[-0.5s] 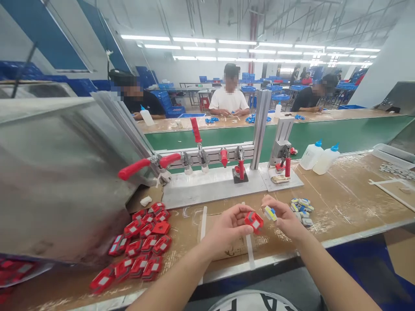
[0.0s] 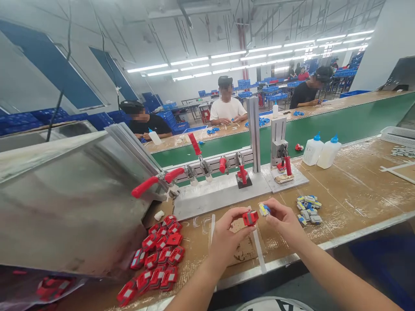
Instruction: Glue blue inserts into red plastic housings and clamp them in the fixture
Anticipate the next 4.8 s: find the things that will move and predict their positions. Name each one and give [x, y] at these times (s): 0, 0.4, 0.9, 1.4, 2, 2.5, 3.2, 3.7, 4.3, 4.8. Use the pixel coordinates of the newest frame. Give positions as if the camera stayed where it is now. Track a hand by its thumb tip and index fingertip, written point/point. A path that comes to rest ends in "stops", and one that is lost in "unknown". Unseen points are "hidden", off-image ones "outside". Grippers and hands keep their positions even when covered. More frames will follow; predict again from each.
red plastic housing: [250, 218] [255, 218] [280, 199] [274, 178] [278, 164] [280, 165] stops
red toggle clamp lever: [288, 166] [288, 166] [288, 166] [288, 166] [297, 140] [296, 159] [292, 163] [289, 165] stops
left hand: [253, 227]/[248, 214] [253, 221]/[258, 213] [281, 205]/[280, 193] [278, 184]/[276, 179] [283, 170]/[279, 165] [285, 170]/[281, 162] [283, 176]/[281, 168] [184, 234]/[182, 235] [185, 270]/[180, 255] [198, 241]/[197, 228]
right hand: [264, 218]/[258, 208] [261, 212]/[256, 209] [282, 195]/[280, 207] [297, 168]/[298, 179] [304, 138]/[297, 134] [300, 158]/[296, 157] unknown

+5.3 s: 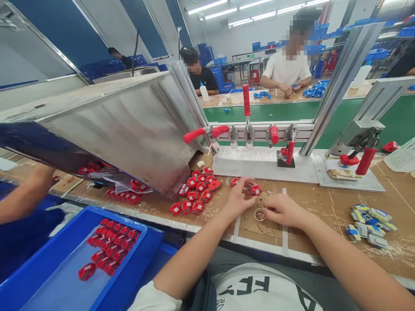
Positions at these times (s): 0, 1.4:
thin glue applicator stick: [261, 209] [266, 187]
right hand: [264, 210]/[275, 216] [270, 183]/[279, 193]

